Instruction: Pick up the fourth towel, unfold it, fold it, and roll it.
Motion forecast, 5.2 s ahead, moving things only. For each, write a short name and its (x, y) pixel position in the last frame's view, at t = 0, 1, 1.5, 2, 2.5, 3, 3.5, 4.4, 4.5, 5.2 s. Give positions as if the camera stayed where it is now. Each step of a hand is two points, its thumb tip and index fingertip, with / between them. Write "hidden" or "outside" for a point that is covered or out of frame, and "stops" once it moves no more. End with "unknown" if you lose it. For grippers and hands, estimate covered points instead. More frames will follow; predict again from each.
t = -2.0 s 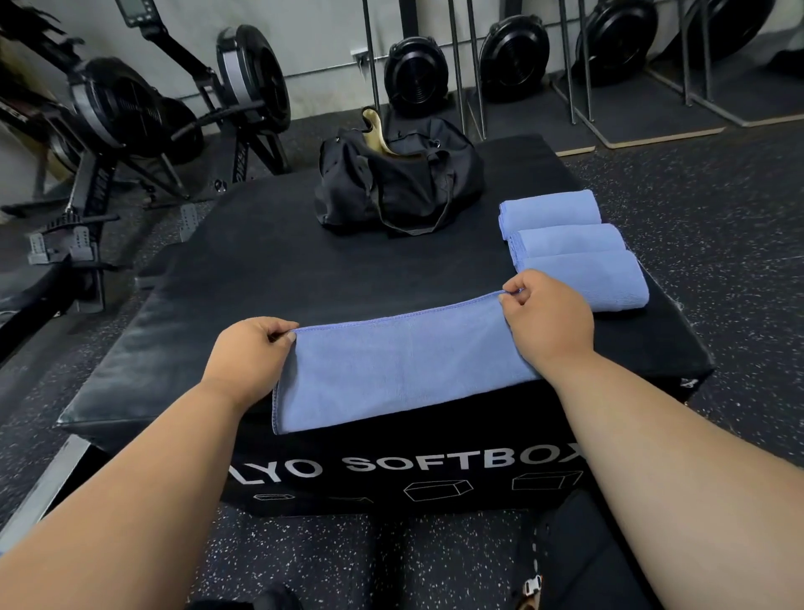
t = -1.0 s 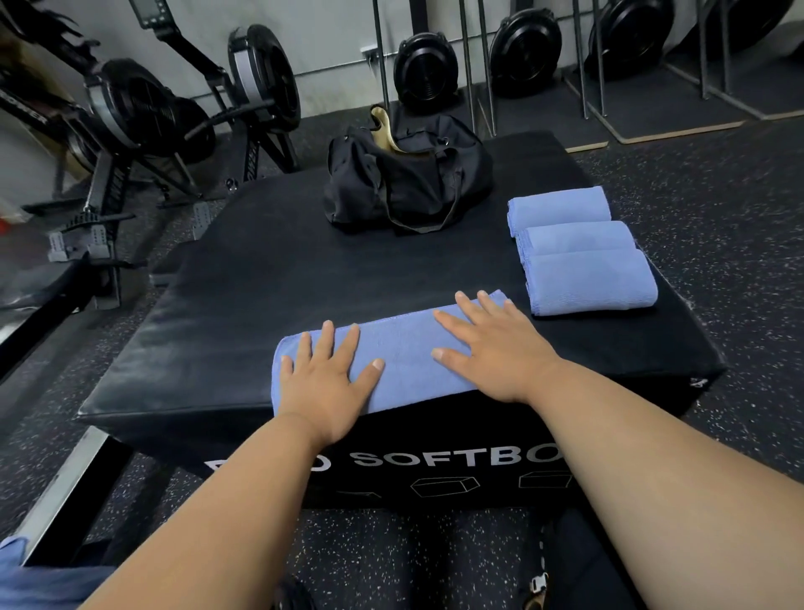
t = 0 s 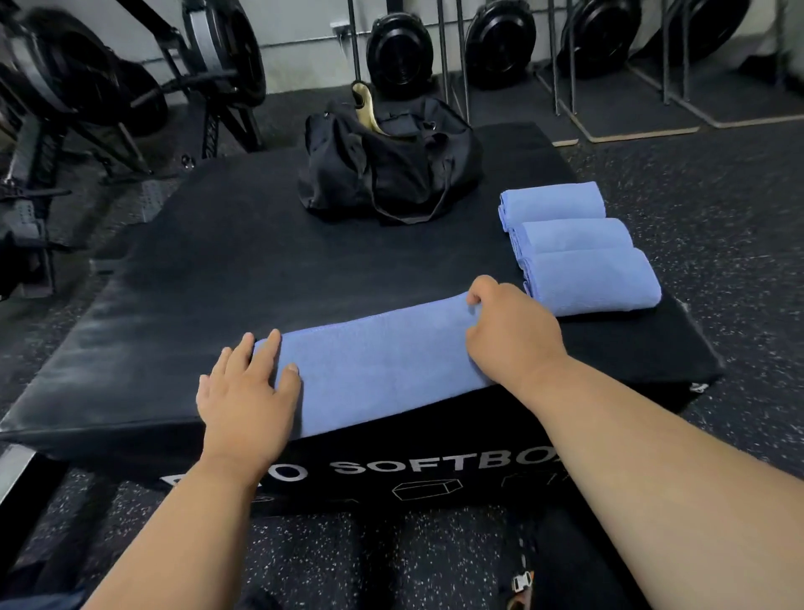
blue microfiber towel: (382, 363) (329, 327) (340, 323) (339, 335) (343, 327) (332, 363) (335, 358) (351, 345) stops
left hand: (286, 363)/(271, 333) (266, 345)/(273, 325) (258, 352)/(289, 328) (254, 421)/(275, 355) (276, 407)/(278, 372) (273, 464)/(303, 421) (292, 437)/(296, 415) (320, 371)/(326, 343) (323, 377)/(328, 365) (320, 366)/(315, 374)
right hand: (491, 325)/(478, 304) (324, 328)/(332, 287) (321, 376)/(327, 334) (338, 447)/(327, 372) (326, 424)/(317, 382) (369, 432)/(360, 407) (370, 429)/(354, 426) (382, 387)/(383, 371) (385, 388)/(384, 373) (404, 369)/(396, 378)

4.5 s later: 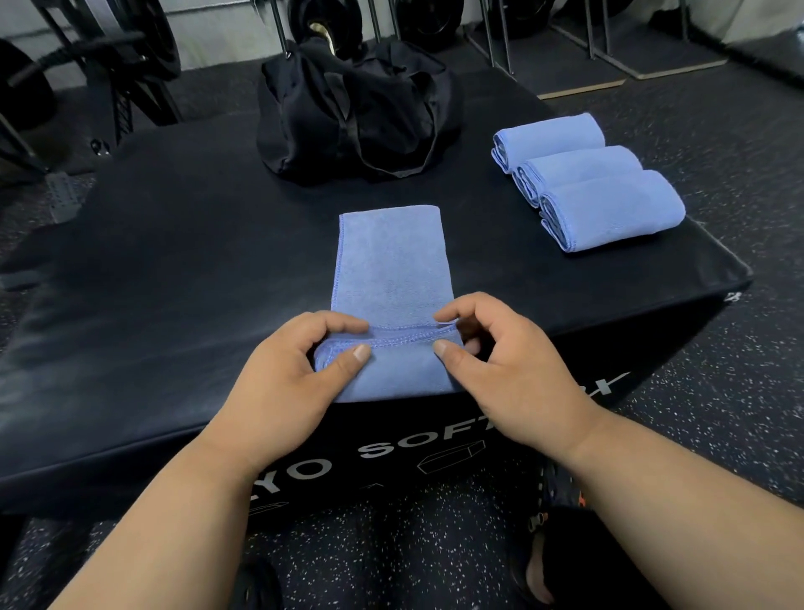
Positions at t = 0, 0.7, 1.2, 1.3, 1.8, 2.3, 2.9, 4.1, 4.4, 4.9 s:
blue microfiber towel: (392, 304) (394, 303) (394, 300) (394, 300) (396, 298) (391, 302) (384, 317) (382, 314) (390, 338) (394, 336)
left hand: (364, 347)/(368, 331) (356, 335)/(351, 346) (356, 320)/(350, 335) (357, 320)/(342, 343) (383, 400)/(387, 341) (351, 362)/(365, 345) (336, 322)/(335, 318) (340, 339)/(341, 328) (330, 304)/(335, 308) (336, 305)/(344, 303)
right hand: (440, 346)/(437, 328) (453, 323)/(449, 333) (455, 319)/(451, 327) (456, 319)/(453, 328) (455, 323)/(448, 321) (454, 365)/(422, 327) (445, 311)/(446, 271) (438, 325)/(440, 287) (443, 297)/(442, 279) (442, 295)/(430, 279)

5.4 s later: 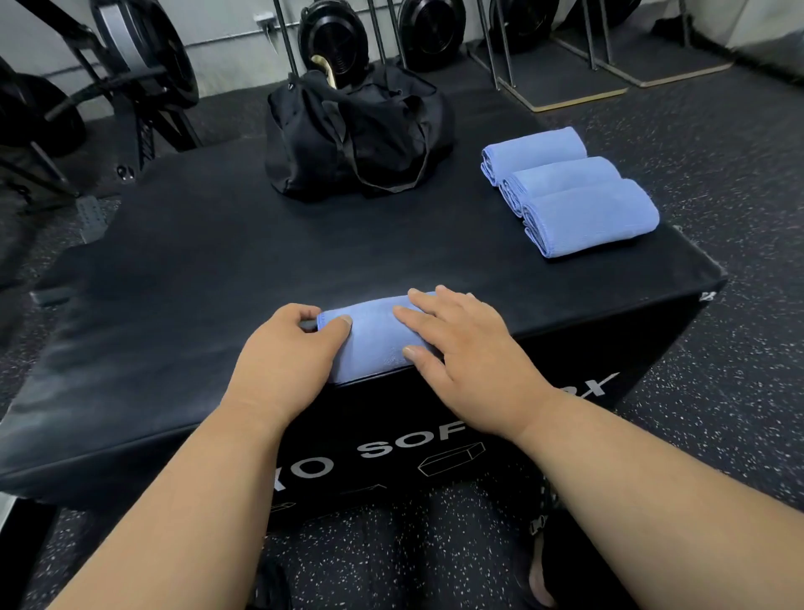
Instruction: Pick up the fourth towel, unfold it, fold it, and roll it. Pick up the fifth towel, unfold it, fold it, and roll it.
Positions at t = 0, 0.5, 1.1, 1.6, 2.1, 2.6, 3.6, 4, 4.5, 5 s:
blue microfiber towel: (383, 336) (489, 305) (578, 274) (590, 267) (588, 262) (618, 252) stops
left hand: (339, 315)/(329, 314) (481, 287)/(463, 305) (577, 268)/(551, 273) (588, 251)/(583, 268) (593, 261)/(578, 277) (547, 266)/(529, 289) outside outside outside outside
right hand: (411, 346)/(401, 313) (525, 294)/(524, 286) (642, 263)/(627, 251) (661, 264)/(644, 243) (627, 274)/(628, 240) (581, 282)/(565, 255) outside outside outside outside

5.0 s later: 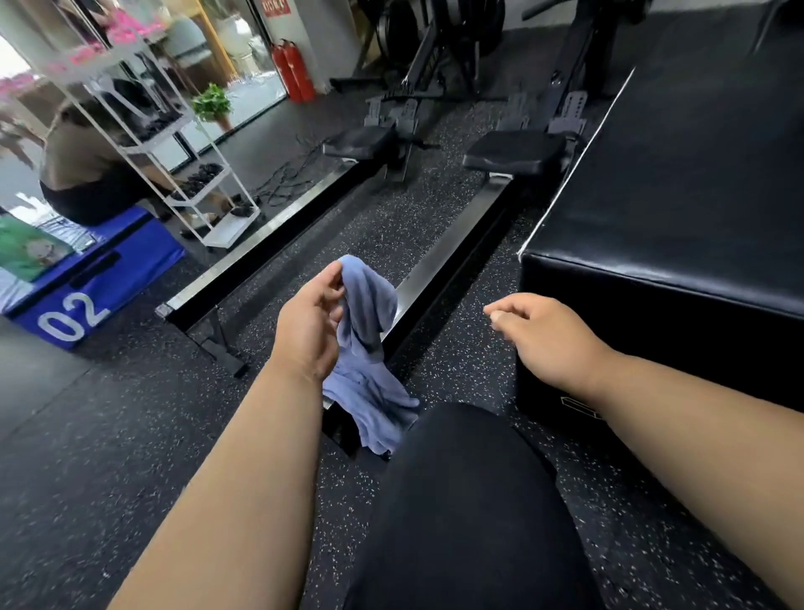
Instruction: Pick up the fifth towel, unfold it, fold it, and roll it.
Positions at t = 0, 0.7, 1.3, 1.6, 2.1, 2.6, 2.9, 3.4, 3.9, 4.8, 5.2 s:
blue microfiber towel with Yoga Fitness logo: (364, 314) outside outside outside outside outside outside outside outside outside outside
left hand: (337, 291)/(348, 273) outside outside outside outside outside outside outside outside outside outside
right hand: (496, 314)/(484, 320) outside unknown

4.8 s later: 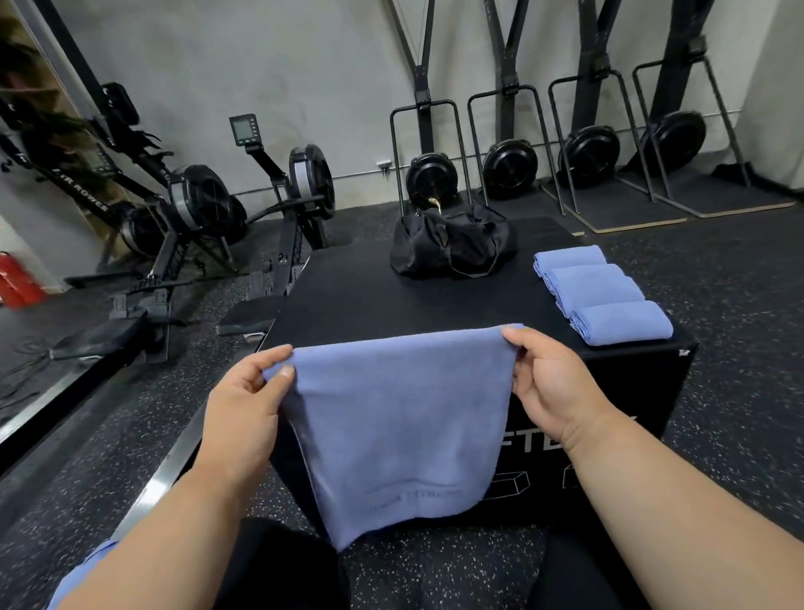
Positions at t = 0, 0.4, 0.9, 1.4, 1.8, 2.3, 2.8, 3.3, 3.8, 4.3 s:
blue microfiber towel with Yoga Fitness logo: (397, 425) (399, 396) (424, 358) (447, 325) (448, 330) (453, 331) (456, 332) (457, 328) (455, 330) (455, 335)
left hand: (293, 370)/(291, 351) (300, 349)/(292, 329) (326, 298)/(308, 299) (367, 279)/(353, 279) (384, 361)/(375, 387) (397, 368)/(395, 388) (395, 377)/(400, 380) (388, 367)/(386, 365) (391, 370)/(382, 371) (387, 377)/(384, 372)
right hand: (502, 332)/(487, 335) (499, 322)/(485, 331) (508, 267)/(528, 294) (476, 259)/(485, 268) (530, 351)/(530, 343) (532, 351)/(540, 364) (532, 351)/(537, 358) (537, 359)/(539, 365) (537, 358)/(536, 361) (540, 366)/(540, 366)

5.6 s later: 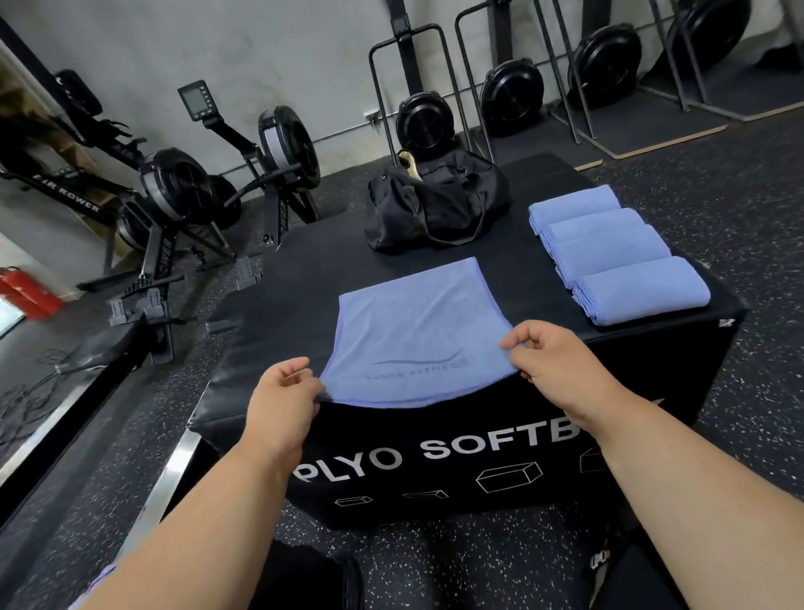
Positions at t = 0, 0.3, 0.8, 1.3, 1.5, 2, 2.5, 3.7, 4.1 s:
blue microfiber towel with Yoga Fitness logo: (417, 337) (414, 347) (415, 344) (414, 344) (412, 345) (388, 384) (357, 393) (318, 417) (314, 417)
left hand: (318, 383)/(309, 361) (370, 377)/(355, 349) (407, 391)/(391, 365) (427, 421)/(395, 372) (403, 418)/(398, 380) (316, 427)/(312, 395) (286, 454)/(277, 422) (246, 467)/(237, 447) (241, 470)/(233, 452)
right hand: (514, 359)/(501, 351) (456, 373)/(458, 357) (416, 387)/(417, 367) (425, 369)/(406, 368) (429, 379)/(401, 374) (501, 347)/(497, 311) (439, 357)/(427, 354) (332, 325)/(340, 328) (337, 328)/(342, 333)

